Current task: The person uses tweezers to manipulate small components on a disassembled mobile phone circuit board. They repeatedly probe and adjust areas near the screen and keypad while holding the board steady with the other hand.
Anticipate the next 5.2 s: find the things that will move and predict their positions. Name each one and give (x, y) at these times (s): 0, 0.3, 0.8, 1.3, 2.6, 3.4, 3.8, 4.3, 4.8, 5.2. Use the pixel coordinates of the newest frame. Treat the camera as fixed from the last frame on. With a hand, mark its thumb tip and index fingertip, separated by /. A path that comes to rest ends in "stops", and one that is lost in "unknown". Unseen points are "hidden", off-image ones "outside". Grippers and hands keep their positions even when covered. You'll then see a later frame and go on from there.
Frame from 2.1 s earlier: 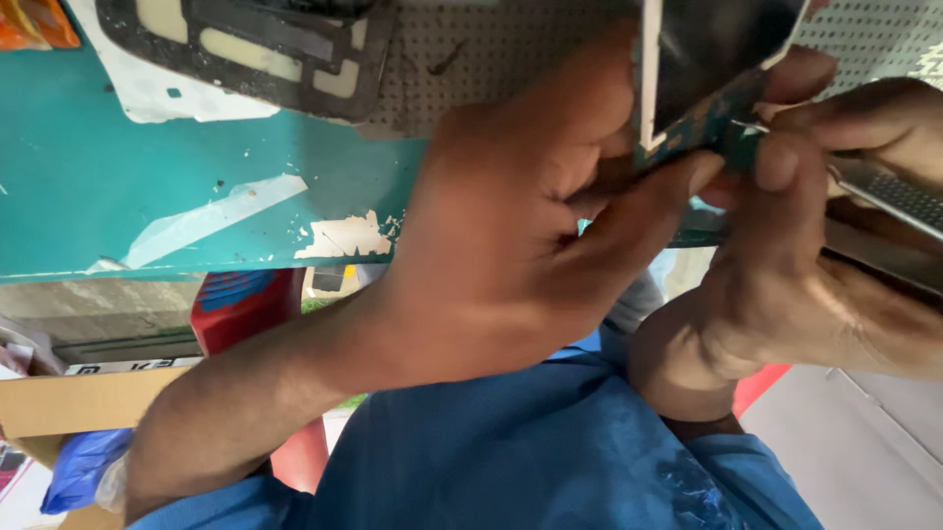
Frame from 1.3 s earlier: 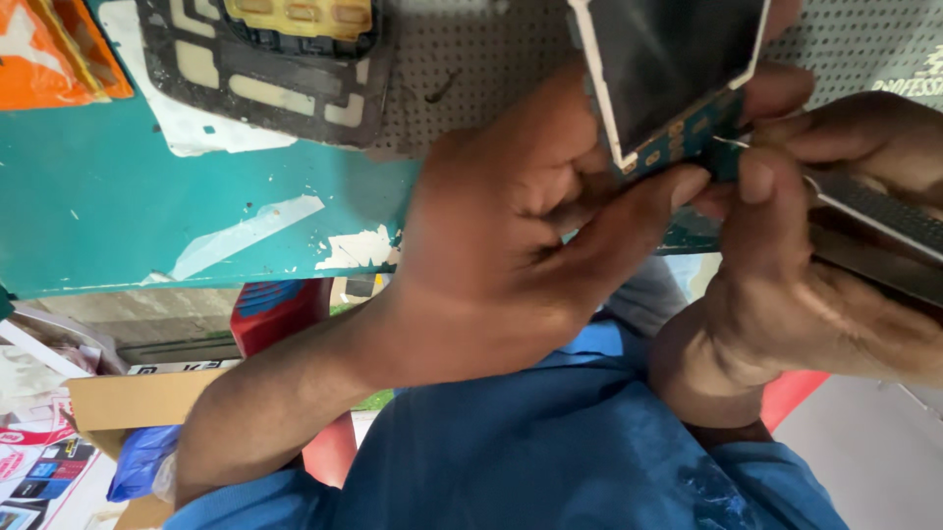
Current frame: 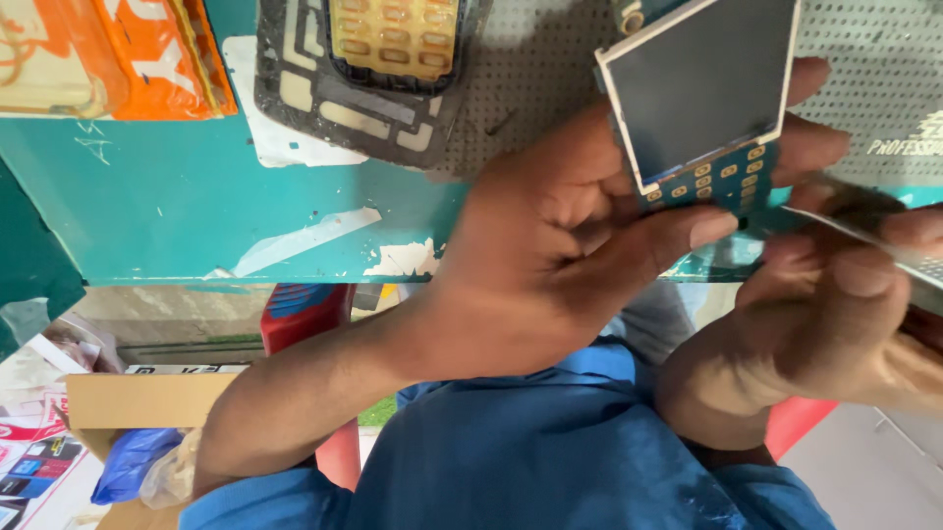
blue phone circuit board with screen: (703, 106) (719, 105) (744, 105) (721, 96) (728, 92) (740, 96) (736, 98) stops
metal tweezers: (911, 265) (917, 263) (926, 269) (935, 280) (900, 257) (885, 252) (882, 253) (879, 253) (881, 249) (885, 248)
left hand: (713, 223)/(757, 78) (702, 217)/(762, 74) (708, 219)/(765, 101) (694, 213)/(746, 90) (702, 199)/(747, 79) (690, 200)/(743, 95) (675, 210)/(727, 114) (684, 202)/(743, 102) (687, 200)/(744, 102) (692, 202)/(739, 114)
right hand: (901, 248)/(881, 231) (893, 240)/(877, 234) (867, 241)/(843, 236) (942, 262)/(871, 248) (876, 241)/(823, 209) (868, 230)/(816, 205) (863, 227)/(816, 205) (849, 215)/(802, 200) (854, 205)/(806, 196) (845, 198)/(803, 192)

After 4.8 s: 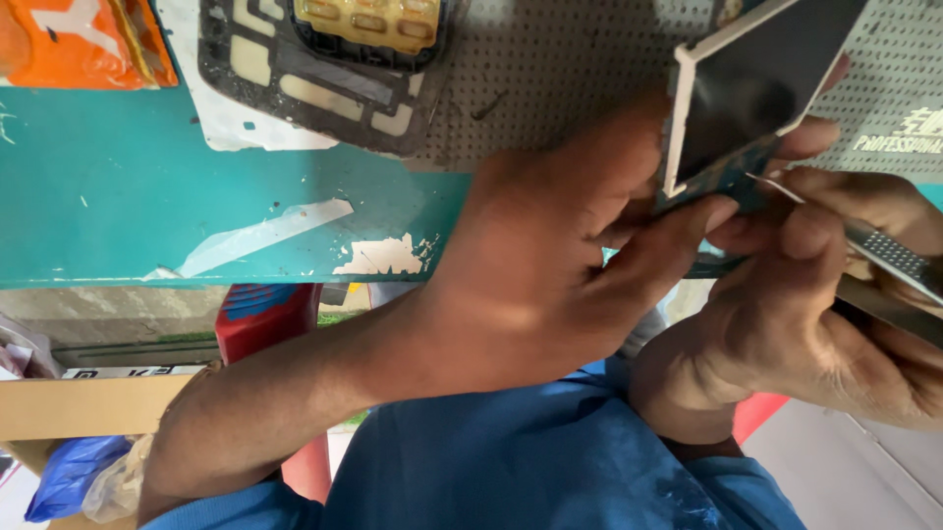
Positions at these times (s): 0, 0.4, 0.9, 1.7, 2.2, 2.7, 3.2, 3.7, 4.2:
blue phone circuit board with screen: (747, 97) (744, 103) (739, 111) (729, 105) (733, 108) (675, 173) (709, 206) (708, 221) (739, 211)
metal tweezers: (891, 256) (896, 255) (887, 254) (887, 242) (908, 259) outside outside outside outside
left hand: (696, 209)/(761, 105) (702, 211)/(756, 118) (686, 216)/(755, 113) (682, 215)/(733, 125) (694, 230)/(751, 116) (709, 307)/(736, 142) (747, 372)/(764, 170) (729, 405)/(784, 212) (757, 369)/(843, 196)
right hand: (865, 211)/(812, 200) (855, 204)/(808, 195) (851, 196)/(803, 193) (832, 180)/(784, 189) (868, 193)/(819, 186) (890, 294)/outside (927, 394)/outside (911, 361)/outside (907, 343)/outside

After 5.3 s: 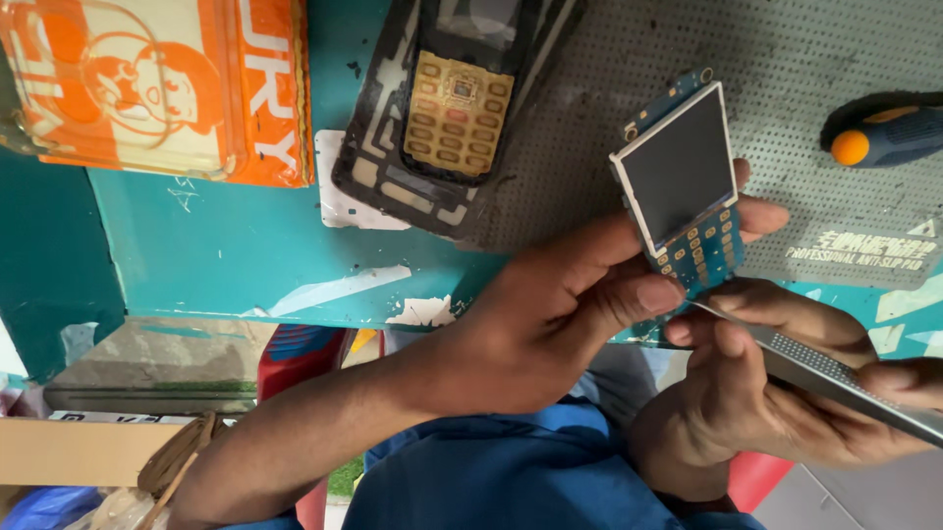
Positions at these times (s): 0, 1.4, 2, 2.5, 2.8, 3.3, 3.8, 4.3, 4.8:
blue phone circuit board with screen: (682, 188) (697, 188) (696, 202) (686, 199) (686, 201) (685, 198) (685, 196) stops
metal tweezers: (825, 371) (801, 360) (776, 363) (790, 352) (819, 355) (794, 348) (798, 347) (791, 344) (793, 335)
left hand: (675, 289)/(710, 220) (648, 270)/(682, 232) (656, 274)/(649, 271) (658, 267)/(636, 277) (648, 267)/(635, 280) (649, 267)/(640, 273) (638, 262)/(646, 256) (631, 264)/(651, 250) (632, 255)/(657, 238)
right hand: (744, 315)/(901, 343) (740, 298)/(843, 352) (724, 292)/(807, 326) (731, 290)/(716, 307) (759, 284)/(763, 302) (736, 281)/(724, 292) (731, 290)/(725, 301) (722, 278)/(720, 290) (726, 271)/(716, 284)

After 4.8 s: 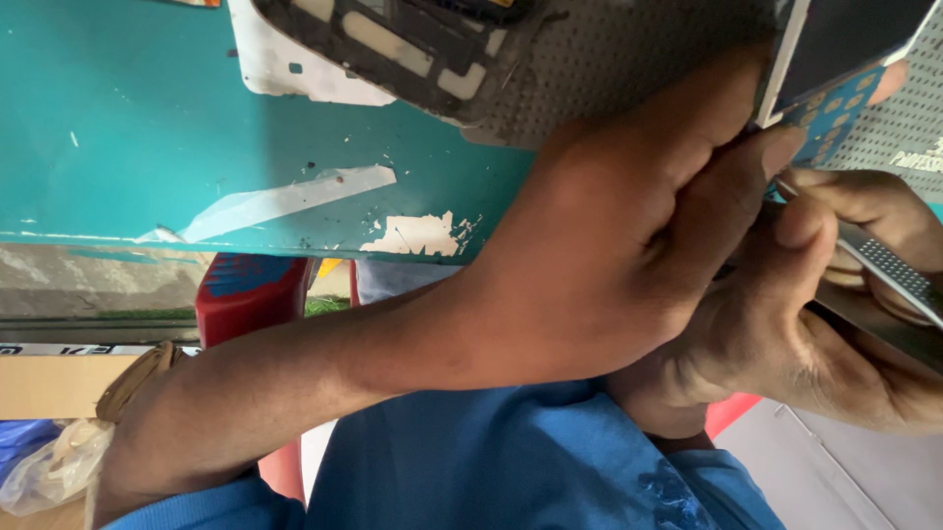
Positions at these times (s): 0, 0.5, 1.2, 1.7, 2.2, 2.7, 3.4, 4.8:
blue phone circuit board with screen: (840, 53) (836, 58) (837, 62) (826, 61) stops
metal tweezers: (894, 274) (892, 274) (892, 273) (883, 272) (876, 276) (879, 272) (890, 266) (894, 248)
left hand: (724, 160)/(765, 134) (737, 163)/(749, 154) (716, 167)/(758, 149) (736, 158)/(751, 151) (716, 163)/(736, 158) (729, 165)/(736, 169) (727, 164)/(747, 159) (754, 142)/(771, 134)
right hand: (810, 192)/(791, 210) (813, 185)/(796, 205) (806, 192)/(792, 200) (801, 189)/(790, 204) (808, 180)/(800, 202) (805, 198)/(797, 220) (783, 229)/(786, 211) (769, 231)/(809, 204)

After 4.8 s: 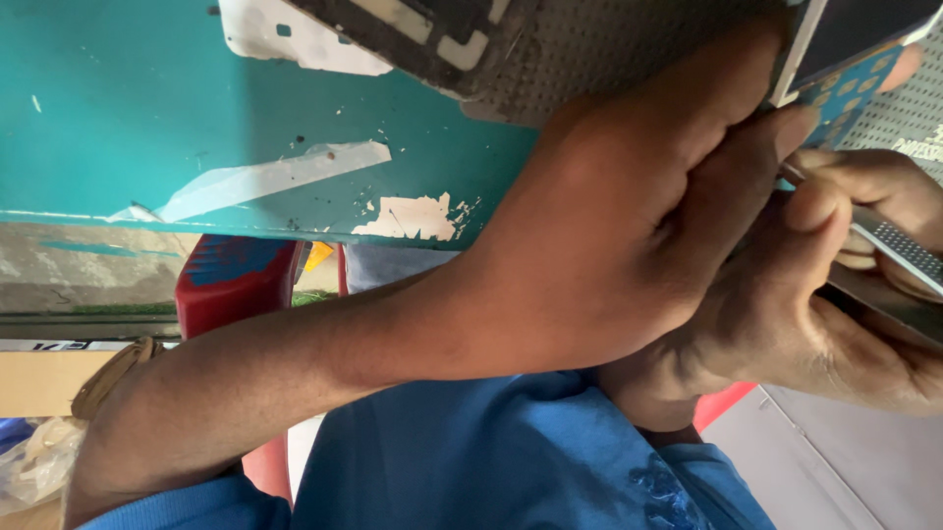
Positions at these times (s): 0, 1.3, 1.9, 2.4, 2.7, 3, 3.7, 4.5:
blue phone circuit board with screen: (856, 38) (854, 44) (857, 47) (860, 51) (862, 47) (864, 43) (845, 50) (875, 44)
metal tweezers: (902, 247) (893, 248) (894, 248) (896, 250) (896, 257) (895, 246) (882, 250) (893, 245)
left hand: (775, 127)/(793, 119) (787, 121)/(799, 111) (793, 125)/(805, 116) (788, 127)/(801, 117) (788, 122)/(800, 112) (786, 121)/(793, 110) (784, 124)/(786, 120) (803, 122)/(805, 117)
right hand: (775, 229)/(817, 202) (794, 185)/(804, 174) (819, 174)/(802, 165) (816, 172)/(792, 183) (820, 171)/(799, 187) (796, 162)/(789, 179) (808, 170)/(828, 186) (781, 202)/(786, 174)

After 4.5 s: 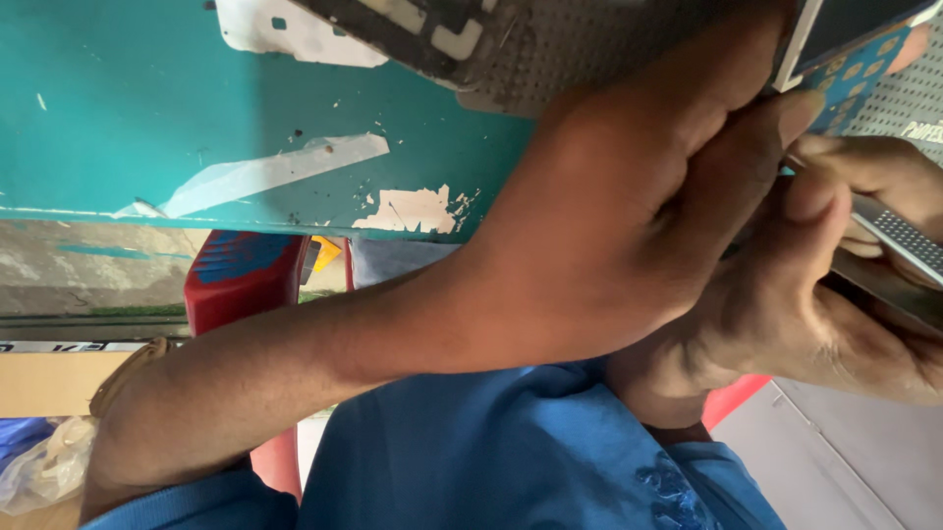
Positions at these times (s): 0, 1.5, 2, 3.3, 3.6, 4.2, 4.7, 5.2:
blue phone circuit board with screen: (860, 29) (860, 34) (838, 26) (868, 18) (899, 10) outside outside outside
metal tweezers: (902, 238) (897, 238) (893, 257) outside outside outside outside outside
left hand: (791, 110)/(793, 106) (755, 117)/(753, 112) (751, 135)/(744, 141) (821, 156)/(859, 129) (864, 145)/(892, 119) (908, 128)/outside (913, 126)/outside (887, 119)/outside
right hand: (785, 196)/(790, 168) (760, 238)/(766, 206) (808, 169)/(851, 203) (930, 209)/outside (911, 248)/outside (901, 188)/outside (841, 185)/outside (822, 177)/outside

